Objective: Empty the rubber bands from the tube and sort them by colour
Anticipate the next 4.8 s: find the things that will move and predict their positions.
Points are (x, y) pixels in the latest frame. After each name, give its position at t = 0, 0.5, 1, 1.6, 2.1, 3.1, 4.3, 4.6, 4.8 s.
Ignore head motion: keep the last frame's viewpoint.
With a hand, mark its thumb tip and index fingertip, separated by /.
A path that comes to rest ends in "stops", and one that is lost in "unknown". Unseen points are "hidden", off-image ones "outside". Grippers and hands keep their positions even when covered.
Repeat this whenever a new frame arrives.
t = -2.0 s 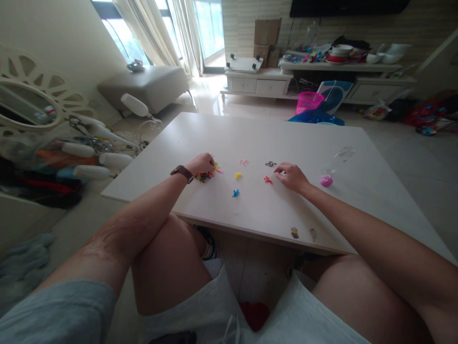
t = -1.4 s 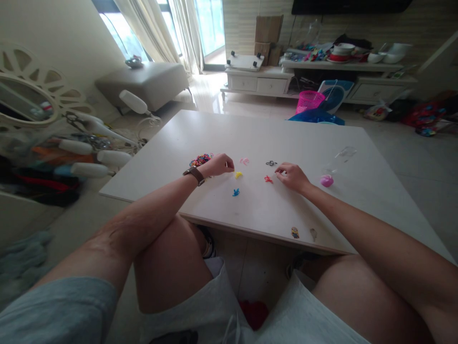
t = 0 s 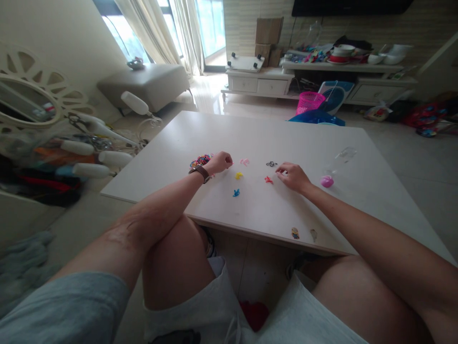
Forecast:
black rubber band: hidden hidden hidden hidden (204, 161) (254, 170) (275, 165) hidden hidden
left hand: (231, 166)/(231, 166) (236, 152)/(232, 152) (206, 153)/(205, 151) (204, 172)/(206, 170) (205, 164)/(204, 164) (254, 170)/(252, 170) (253, 163)/(249, 162) (250, 163)/(246, 161) (237, 154)/(235, 153)
right hand: (278, 172)/(276, 174) (278, 173)/(276, 175) (278, 173)/(276, 175) (279, 173)/(276, 176) (279, 174)/(276, 176) (256, 177)/(257, 172) (279, 166)/(276, 162) (279, 171)/(275, 172) (279, 173)/(273, 170)

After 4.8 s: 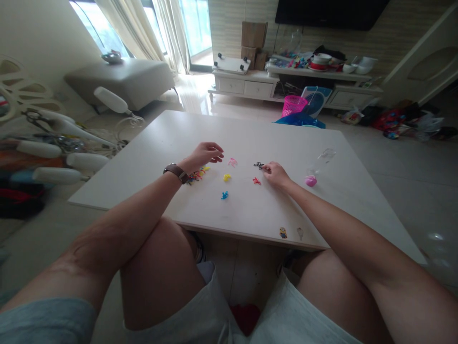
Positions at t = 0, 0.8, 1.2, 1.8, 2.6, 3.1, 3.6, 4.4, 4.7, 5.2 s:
pink rubber band: hidden hidden hidden (199, 163) (200, 165) (219, 166) (230, 163) hidden hidden hidden
left hand: (224, 155)/(222, 154) (198, 178)/(197, 175) (197, 174)/(195, 172) (199, 170)/(197, 168) (199, 169)/(199, 169) (220, 168)/(218, 166) (216, 154)/(214, 152) (202, 174)/(202, 171) (200, 177)/(201, 175) (202, 172)/(201, 172)

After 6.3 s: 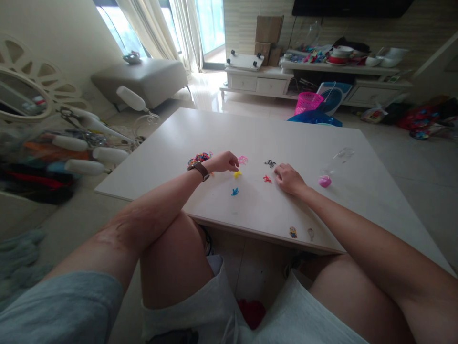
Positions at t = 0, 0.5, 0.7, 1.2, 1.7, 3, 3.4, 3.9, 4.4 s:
yellow rubber band: hidden hidden hidden hidden hidden (249, 178) (241, 172) (238, 173) hidden
left hand: (238, 172)/(237, 170) (214, 173)/(216, 171) (210, 176)/(211, 174) (213, 173)/(214, 171) (216, 172)/(213, 174) (251, 183)/(248, 177) (243, 174)/(241, 170) (238, 173)/(239, 171) (253, 180)/(254, 178)
right hand: (278, 176)/(274, 175) (278, 176)/(274, 176) (279, 176)/(274, 175) (278, 176)/(274, 175) (278, 176)/(274, 176) (250, 182)/(250, 183) (259, 176)/(259, 179) stops

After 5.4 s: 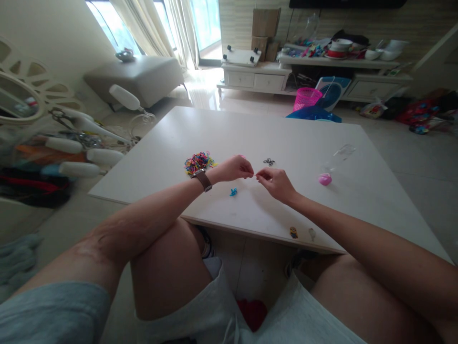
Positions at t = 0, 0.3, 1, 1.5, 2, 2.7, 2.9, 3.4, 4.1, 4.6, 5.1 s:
pink rubber band: (255, 175) (252, 175) (241, 159) (237, 159) (240, 160) hidden hidden hidden hidden hidden hidden
red rubber band: hidden hidden hidden hidden hidden (213, 174) (216, 174) (242, 179) (265, 178) hidden hidden
left hand: (253, 177)/(253, 177) (252, 175)/(252, 176) (240, 159)/(240, 161) (235, 156)/(235, 158) (236, 165)/(238, 167) (210, 178)/(210, 176) (214, 177)/(214, 176) (240, 180)/(241, 181) (241, 166)/(240, 165) (228, 162)/(227, 161) (214, 161)/(216, 160)
right hand: (257, 177)/(255, 180) (259, 175)/(258, 178) (262, 170)/(261, 167) (266, 173)/(263, 171) (267, 175)/(264, 174) (267, 177)/(264, 178) (266, 178)/(263, 179) (259, 192)/(246, 187) (269, 178)/(261, 173) (273, 181)/(268, 182) (275, 179)/(271, 180)

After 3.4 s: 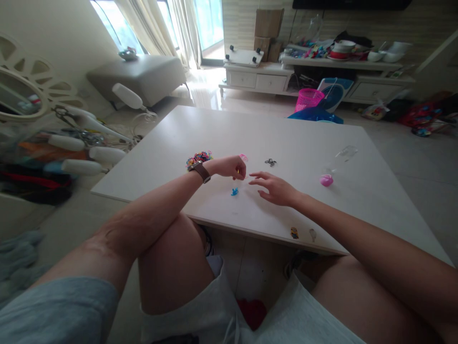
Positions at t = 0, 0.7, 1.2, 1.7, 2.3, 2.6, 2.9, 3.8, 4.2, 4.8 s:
red rubber band: (244, 179) (266, 178) hidden hidden hidden hidden hidden hidden hidden hidden
black rubber band: hidden hidden hidden hidden hidden (211, 163) (215, 167) (243, 172) (261, 171) (262, 170)
left hand: (242, 180)/(243, 181) (243, 166)/(242, 164) (230, 162)/(229, 161) (216, 161)/(218, 159) (203, 171)/(209, 170) (209, 167)/(211, 165) (210, 172)/(215, 169) (246, 172)/(247, 165) (265, 169)/(262, 162) (263, 171)/(258, 165)
right hand: (261, 192)/(248, 186) (270, 178)/(262, 174) (274, 181)/(270, 182) (276, 179)/(272, 181) (276, 179)/(272, 181) (276, 179)/(272, 182) (276, 180)/(272, 182) (260, 180)/(260, 179) (259, 174)/(264, 173) (263, 170)/(265, 171)

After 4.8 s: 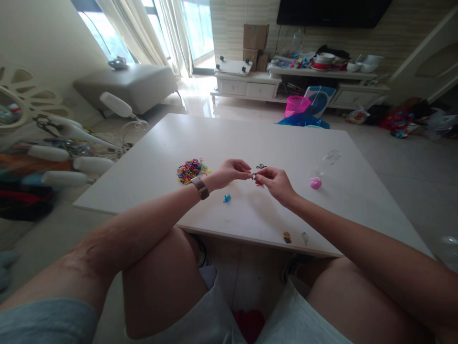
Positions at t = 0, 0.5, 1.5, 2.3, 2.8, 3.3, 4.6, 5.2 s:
black rubber band: (253, 176) (254, 178) (253, 178) (254, 178) (258, 173) (263, 168) hidden hidden
left hand: (253, 177)/(249, 171) (255, 183)/(251, 174) (255, 184)/(253, 175) (254, 182)/(251, 174) (251, 179)/(249, 172) (229, 164)/(227, 162) (197, 170)/(193, 168) (208, 168)/(205, 166)
right hand: (253, 176)/(255, 177) (252, 178)/(255, 177) (251, 179)/(255, 179) (254, 179)/(255, 177) (261, 175)/(260, 175) (271, 167)/(271, 166) (273, 180)/(269, 179) (272, 179)/(268, 178)

